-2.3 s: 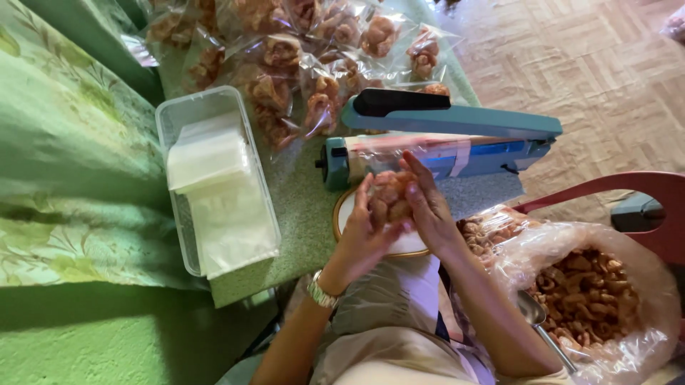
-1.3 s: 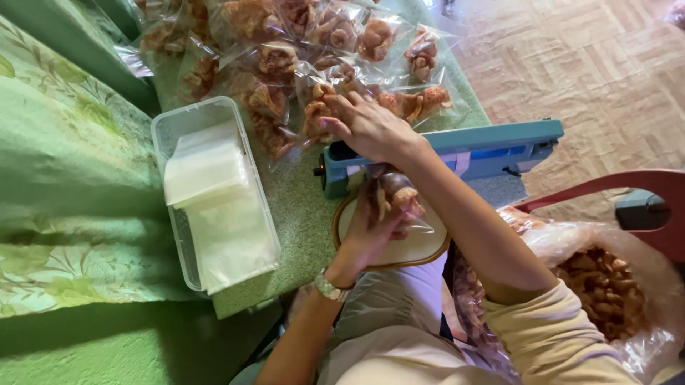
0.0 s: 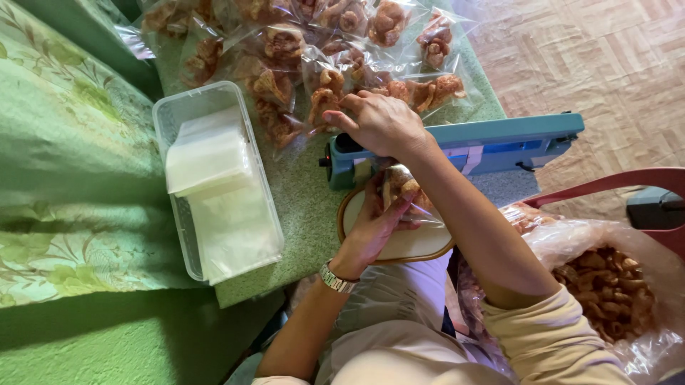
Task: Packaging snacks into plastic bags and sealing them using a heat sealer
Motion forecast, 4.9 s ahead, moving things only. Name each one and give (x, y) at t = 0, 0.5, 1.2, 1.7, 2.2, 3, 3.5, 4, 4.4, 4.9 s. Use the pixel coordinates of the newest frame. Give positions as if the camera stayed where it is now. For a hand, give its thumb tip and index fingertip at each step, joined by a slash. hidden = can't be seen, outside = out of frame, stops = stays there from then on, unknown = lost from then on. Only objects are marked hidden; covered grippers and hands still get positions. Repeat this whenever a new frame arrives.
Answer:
blue heat sealer with hinged arm: (458, 134) (457, 135) (470, 121) stops
small clear plastic snack bag: (401, 190) (401, 190) (403, 189) (400, 183) (404, 178) (438, 220) (404, 263) hidden hidden hidden
small clear plastic snack bag: hidden hidden hidden hidden hidden hidden hidden hidden (213, 172) (371, 249)
left hand: (412, 188)/(389, 167) (412, 189)/(387, 165) (379, 174)/(349, 151) (375, 142)/(361, 144) (381, 143)/(373, 138) (426, 236)/(423, 197) (398, 304)/(406, 249) unknown
right hand: (328, 114)/(342, 111) (328, 112)/(341, 110) (423, 88)/(410, 76) (408, 202)/(430, 153) (409, 210)/(423, 168) (432, 250)/(448, 218) (459, 254)/(495, 193) (438, 263)/(433, 230) (426, 265)/(414, 242) (467, 292)/(499, 243)

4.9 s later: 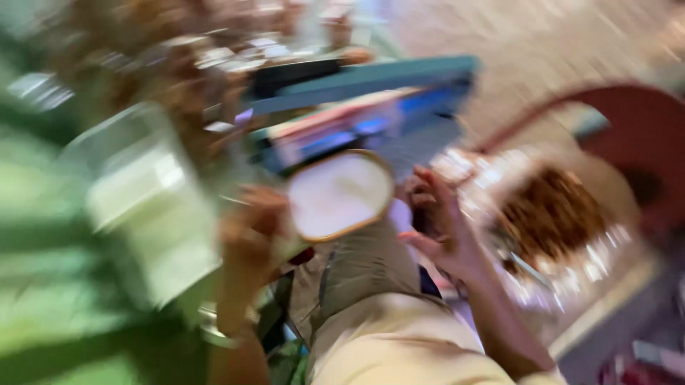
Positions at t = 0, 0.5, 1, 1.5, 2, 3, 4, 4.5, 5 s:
small clear plastic snack bag: (315, 225) (493, 261) (483, 218) (484, 217) (473, 228) (479, 226) (541, 224) (555, 230) (528, 215)
metal scoop: (521, 265) (521, 265) (485, 241) (519, 215) (505, 239) (496, 242) (586, 261) (576, 255) (593, 267)
left hand: (273, 217)/(278, 214) (494, 273)/(494, 264) (486, 217)/(480, 213) (486, 223)/(488, 220) (467, 222)/(473, 218) (468, 222)/(474, 219) (543, 229)/(551, 227) (557, 241)/(564, 235) (519, 208)/(525, 204)
right hand: (404, 238)/(416, 185) (502, 273)/(506, 273) (498, 260)/(501, 261) (535, 229)/(536, 229) (531, 242)/(524, 243) (508, 251)/(504, 241) (607, 292)/(606, 283) (612, 282)/(602, 291) (625, 293)/(614, 302)

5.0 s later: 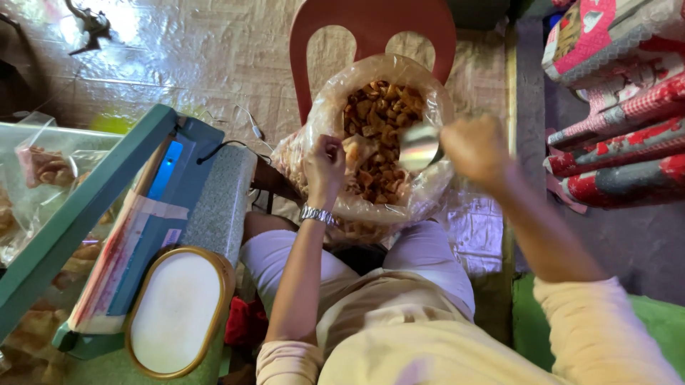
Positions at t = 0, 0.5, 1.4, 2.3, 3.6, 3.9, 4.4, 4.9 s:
small clear plastic snack bag: (353, 152) (355, 153) (346, 153) (339, 170) (324, 183) (258, 205) (103, 338) (130, 314)
metal scoop: (424, 147) (390, 175) stops
left hand: (343, 153)/(342, 147) (348, 142)/(346, 136) (364, 188)/(351, 155) (360, 200)/(349, 177) (300, 187)/(311, 160) (234, 225)/(225, 177) outside/(69, 333) outside/(61, 333)
right hand: (457, 144)/(459, 157) (377, 168)/(371, 149) (368, 138)/(369, 128) (390, 115)/(392, 113) (336, 228)/(298, 166) (279, 233)/(250, 143) (121, 327)/(91, 281) (169, 249)/(145, 260)

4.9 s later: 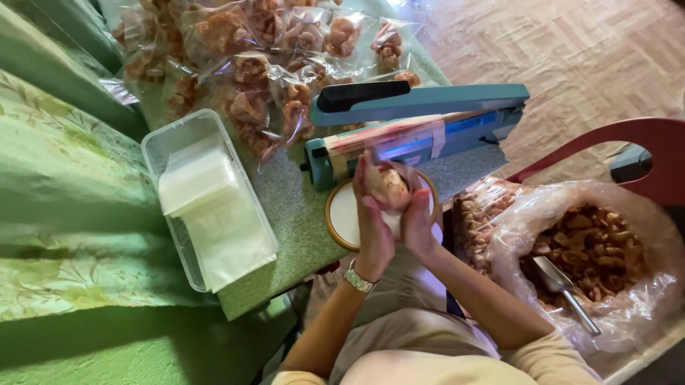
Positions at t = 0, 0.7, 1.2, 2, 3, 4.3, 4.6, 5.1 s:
blue heat sealer with hinged arm: (422, 102) (422, 102) (422, 102) (422, 102) (411, 107) (415, 117) (419, 119) (422, 118)
left hand: (369, 199)/(368, 154) (367, 197)/(362, 153) (374, 179)/(376, 168) (354, 142)/(341, 145) (359, 132)/(364, 129) (344, 118)/(347, 123) (341, 110)/(344, 101) (346, 104)/(344, 106)
right hand: (437, 173)/(401, 160) (427, 174)/(400, 157) (394, 177)/(393, 162) (394, 140)/(400, 147) (401, 95)/(404, 102) (322, 72)/(320, 51) (332, 69)/(321, 50) (340, 69)/(316, 69)

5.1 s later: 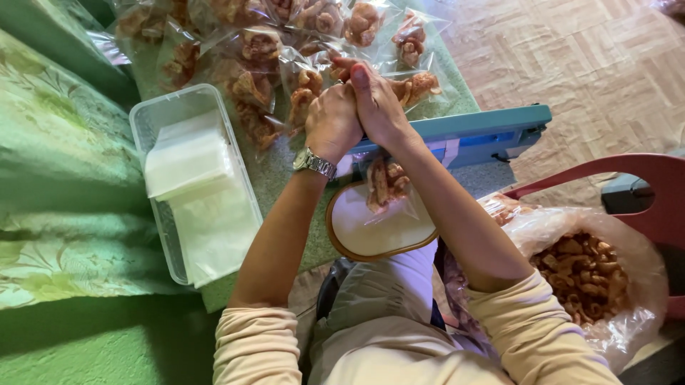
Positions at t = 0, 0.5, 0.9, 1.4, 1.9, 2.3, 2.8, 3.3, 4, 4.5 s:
blue heat sealer with hinged arm: (439, 128) (444, 128) (442, 128) (443, 128) (441, 109) stops
small clear plastic snack bag: (387, 185) (387, 185) (387, 185) (387, 185) (387, 185) (384, 177) (377, 188) (395, 202) (371, 223) (203, 12)
left hand: (358, 100)/(355, 102) (358, 99)/(357, 102) (359, 98)/(359, 101) (361, 93)/(361, 104) (297, 84)/(297, 72) (359, 129)/(346, 132) (359, 163)/(346, 138) (418, 206)/(375, 161) (375, 250)/(359, 205) (177, 7)/outside
right hand: (361, 67)/(332, 60) (364, 66)/(332, 70) (362, 67)/(332, 70) (369, 64)/(335, 64) (493, 23)/outside (405, 192)/(413, 150) (391, 215)/(424, 153) (407, 212)/(427, 176) (417, 223)/(401, 194) (393, 250)/(380, 226)

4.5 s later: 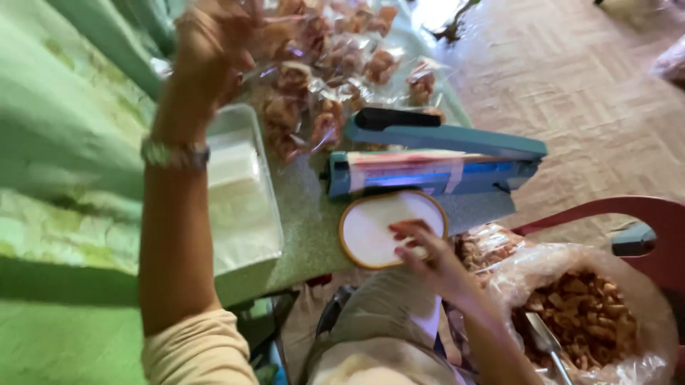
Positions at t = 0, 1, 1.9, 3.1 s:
small clear plastic snack bag: hidden (239, 183) (546, 280) (508, 264)
metal scoop: (548, 342) (548, 342) (547, 322) (525, 293)
left hand: (247, 29)/(251, 13) (262, 179)/(256, 178) (553, 285)/(552, 281) (496, 279)/(495, 274)
right hand: (399, 252)/(388, 230) (304, 240)/(297, 214) (543, 337)/(556, 338) (536, 307)/(533, 306)

